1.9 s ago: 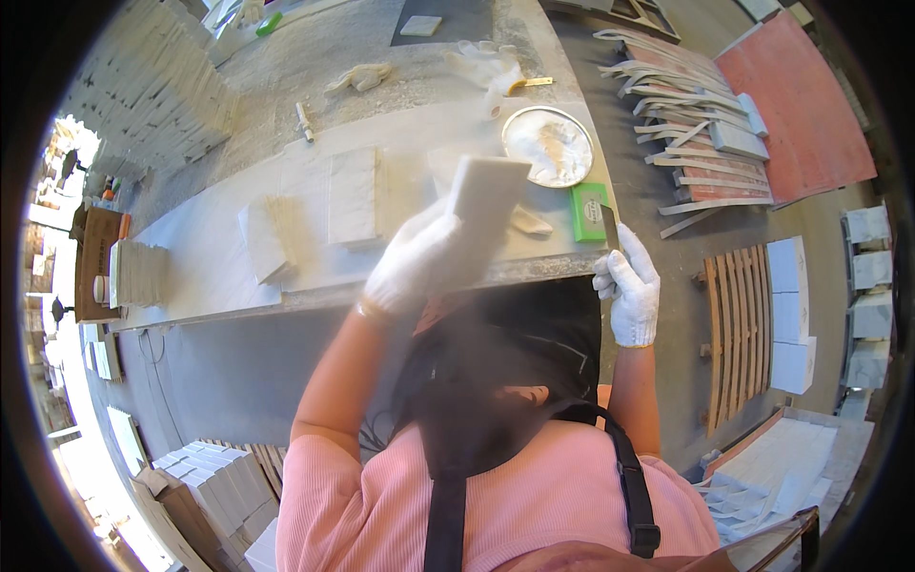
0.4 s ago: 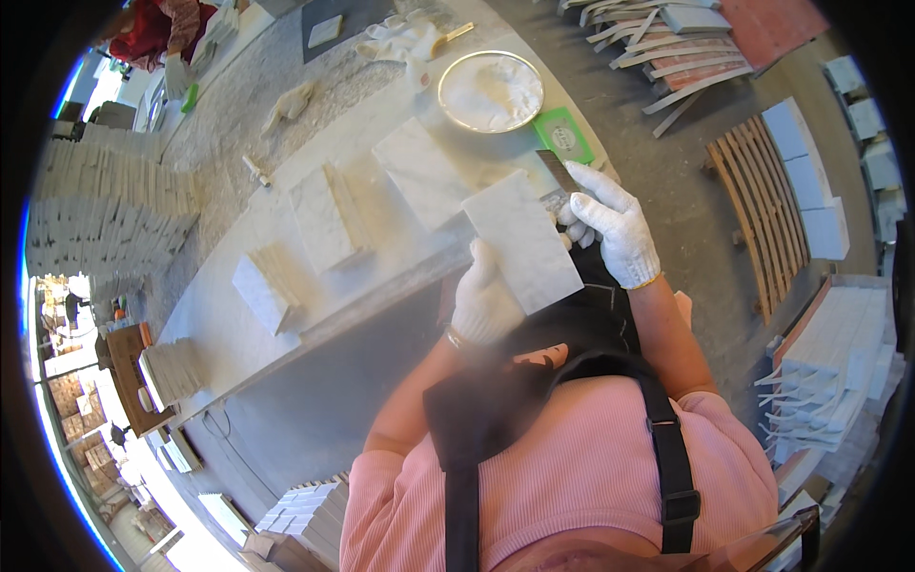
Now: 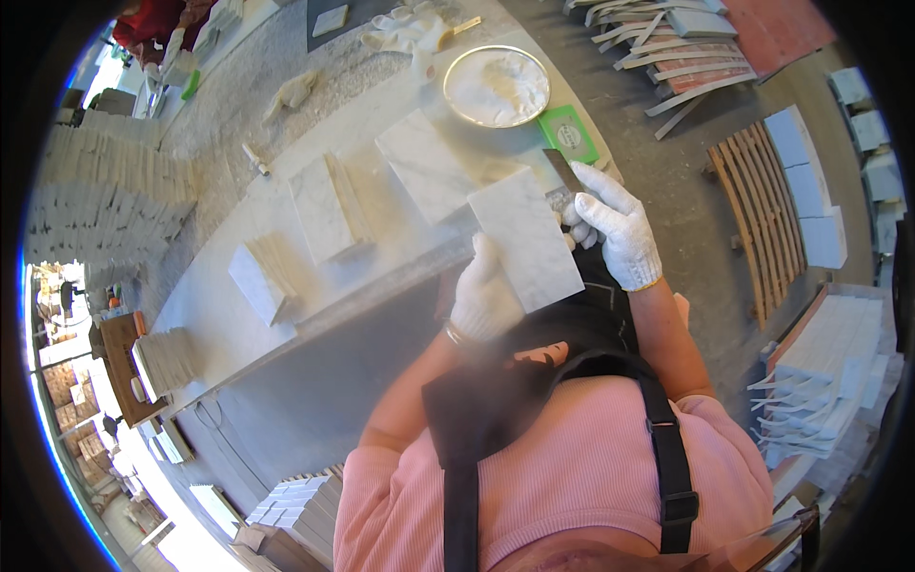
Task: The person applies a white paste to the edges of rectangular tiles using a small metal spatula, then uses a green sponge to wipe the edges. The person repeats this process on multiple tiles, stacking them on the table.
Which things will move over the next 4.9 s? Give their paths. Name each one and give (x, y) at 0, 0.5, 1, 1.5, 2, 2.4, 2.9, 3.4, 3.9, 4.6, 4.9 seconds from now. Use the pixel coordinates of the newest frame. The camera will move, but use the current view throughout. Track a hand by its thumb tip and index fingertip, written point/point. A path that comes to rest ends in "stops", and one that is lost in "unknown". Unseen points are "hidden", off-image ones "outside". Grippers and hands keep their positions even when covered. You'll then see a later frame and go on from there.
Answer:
white marble tile: (525, 240) (541, 241) (529, 215) (565, 216) (567, 221) (541, 236) (539, 262) (545, 268) (540, 265) (544, 263) (523, 246)
small metal spatula: (565, 173) (593, 180) (588, 270) (629, 226) (630, 238) (582, 299) (579, 262) (563, 264) (565, 291) (626, 240) (625, 230)
left hand: (474, 235)/(544, 217) (467, 212)/(553, 212) (476, 206)/(542, 191) (523, 227)/(571, 203) (522, 228)/(571, 208) (514, 236)/(528, 214) (519, 251)/(530, 232) (527, 256)/(539, 235) (516, 251)/(532, 232) (521, 252)/(536, 232) (509, 241)/(516, 221)
right hand: (581, 195)/(572, 167) (602, 207)/(592, 183) (594, 274)/(586, 270) (633, 234)/(623, 222) (634, 247)/(627, 233) (603, 297)/(595, 287) (585, 264)/(585, 254) (563, 265)/(563, 259) (578, 285)/(582, 278) (635, 247)/(627, 233) (634, 232)/(625, 220)

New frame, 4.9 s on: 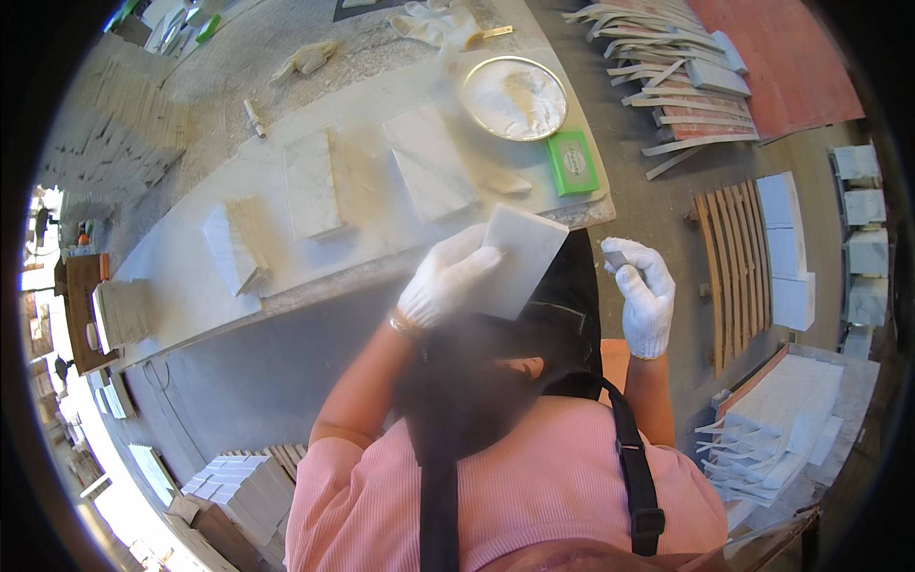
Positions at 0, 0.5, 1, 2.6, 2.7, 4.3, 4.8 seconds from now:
white marble tile: (512, 260) (478, 259) (448, 273) (494, 240) (498, 239) (577, 207) (578, 192)
small metal spatula: (612, 263) (581, 169) (535, 108) (546, 120) stops
green sponge: (572, 163) (572, 163) (572, 163) (587, 154) (594, 155) (634, 219) (641, 226)
left hand: (500, 253)/(508, 234) (462, 240)/(470, 228) (429, 249)/(444, 235) (461, 218)/(481, 204) (467, 216)/(485, 201) (556, 195)/(571, 181) (592, 174)/(591, 162)
right hand: (622, 267)/(614, 253) (599, 187)/(600, 167) (546, 114)/(545, 106) (584, 174)/(600, 144) (590, 175)/(605, 145) (647, 228)/(642, 200) (657, 234)/(641, 209)

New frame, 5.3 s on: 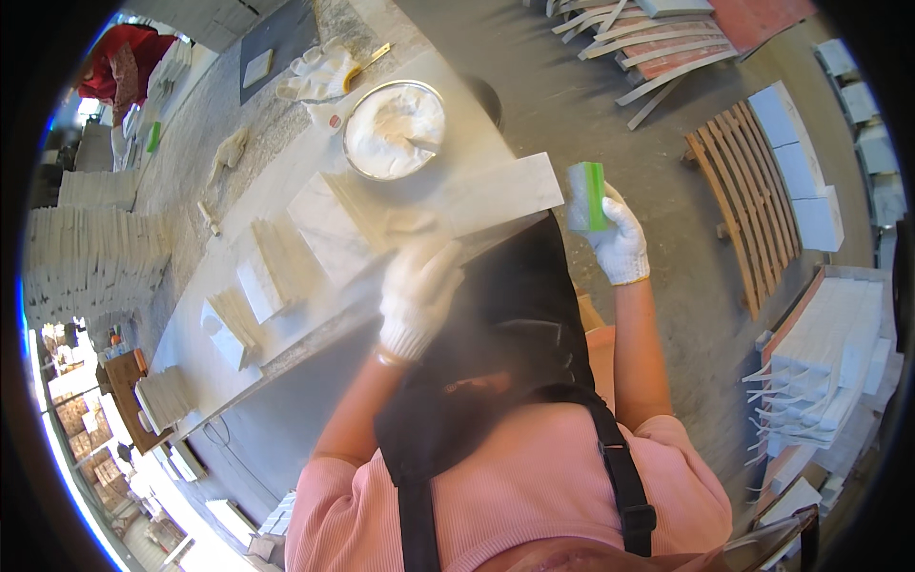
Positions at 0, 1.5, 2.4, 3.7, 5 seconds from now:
green sponge: (588, 197) (585, 176) (550, 149) (564, 179) (552, 150)
left hand: (452, 275)/(456, 247) (503, 237)/(495, 193) (518, 226)/(509, 175) stops
right hand: (608, 202)/(587, 177) (605, 180)/(586, 154) (552, 151)/(555, 124) (562, 174)/(563, 142) (553, 151)/(550, 127)

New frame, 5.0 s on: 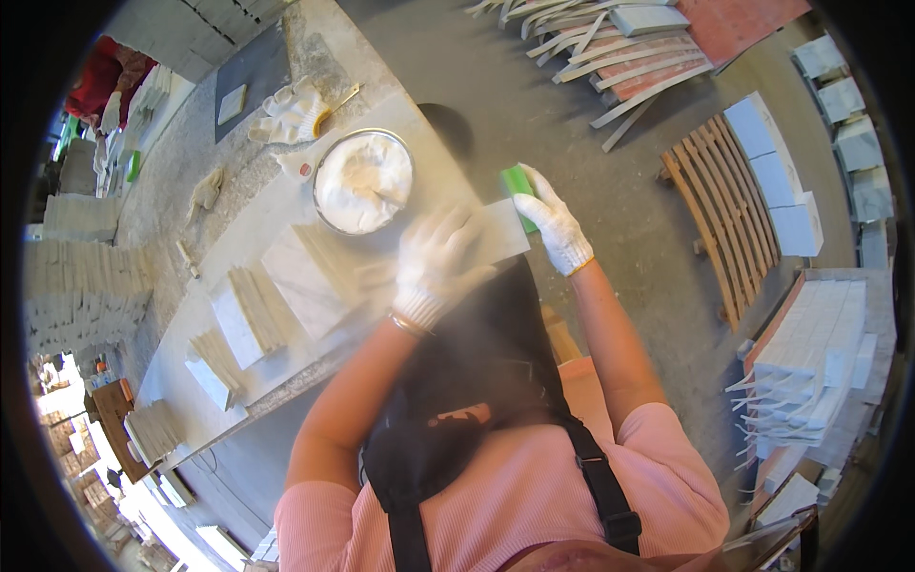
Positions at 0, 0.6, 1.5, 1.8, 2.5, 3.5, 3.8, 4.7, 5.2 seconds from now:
white marble tile: (483, 237) (480, 238) (482, 233) (443, 286) (426, 333) (428, 361) (425, 369) (401, 347) (396, 343)
green sponge: (520, 196) (526, 219) (557, 199) (485, 185) (434, 230) (444, 232) stops
left hand: (486, 271)/(475, 224) (485, 268)/(475, 222) (491, 259)/(472, 223) (451, 327)/(422, 282) (428, 363)/(406, 329) (446, 396)/(412, 317) (442, 402)/(418, 317) (389, 342)/(403, 310) (389, 340)/(396, 303)
right hand: (522, 197)/(519, 168) (530, 230)/(525, 185) (560, 199)/(559, 169) (475, 208)/(504, 165) (430, 289)/(434, 224) (431, 386)/(416, 321) (416, 363)/(411, 336) (434, 222)/(438, 194) (417, 212)/(420, 181)

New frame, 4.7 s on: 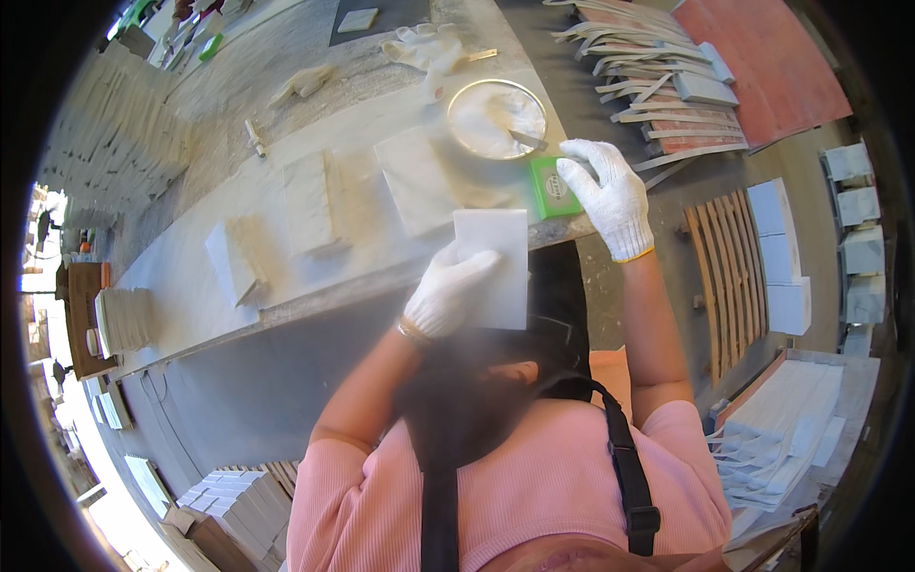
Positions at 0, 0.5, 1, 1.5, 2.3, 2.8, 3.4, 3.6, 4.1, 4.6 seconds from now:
white marble tile: (493, 269) (482, 263) (476, 256) (480, 246) (445, 252) (380, 272) (237, 293) (220, 261) (235, 258) (240, 256)
left hand: (493, 256)/(500, 238) (492, 255)/(497, 230) (441, 217)/(486, 212) (417, 197)/(490, 198) (433, 200)/(492, 206) (420, 219)/(465, 199) (205, 276)/(229, 234) (199, 248)/(212, 236) (247, 221)/(211, 215) (248, 226)/(232, 224)
right hand: (564, 166)/(570, 148) (552, 155)/(559, 133) (517, 212)/(509, 210) (512, 217)/(513, 214) (526, 230)/(513, 222) (529, 236)/(516, 225) (529, 231)/(516, 222) (531, 235)/(519, 224) (528, 241)/(516, 231) (526, 253)/(512, 241)

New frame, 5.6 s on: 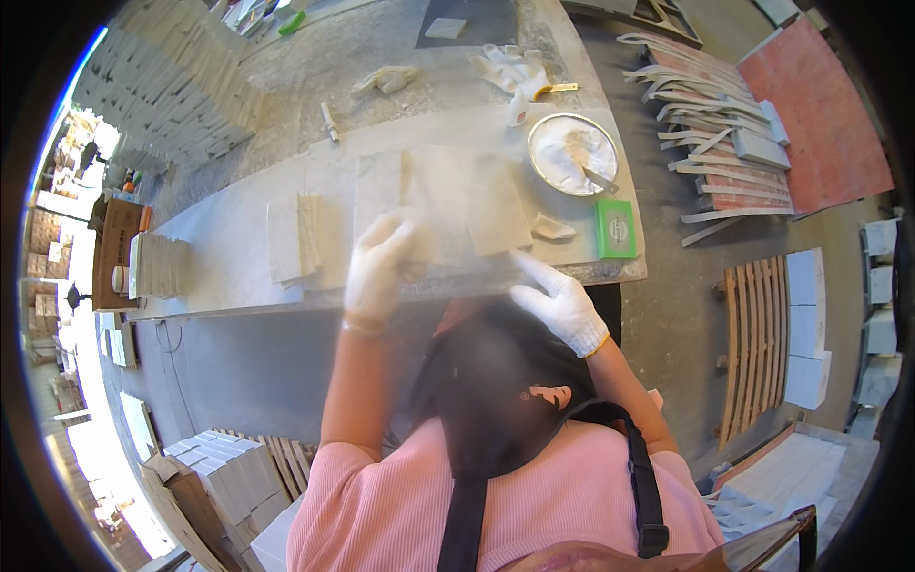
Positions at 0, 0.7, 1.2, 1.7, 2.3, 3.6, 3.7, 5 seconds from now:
gray-veined marble tile: (437, 204) (276, 236) stops
white marble tile: (499, 204) (499, 204) (499, 204) (512, 245) (528, 281) (519, 257) stops
left hand: (408, 226)/(415, 216) (261, 248)/(239, 236) (480, 241)/(473, 229) (491, 279)/(489, 268) (484, 217)/(498, 212) (487, 241)/(500, 226) (487, 241)/(500, 228) (483, 247)/(494, 226)
right hand: (516, 292)/(517, 255) (545, 283)/(546, 246) (525, 272)/(528, 237) (525, 281)/(517, 267) (547, 313)/(536, 296) (534, 336)/(556, 262) (532, 334)/(560, 259) (574, 306)/(576, 270)

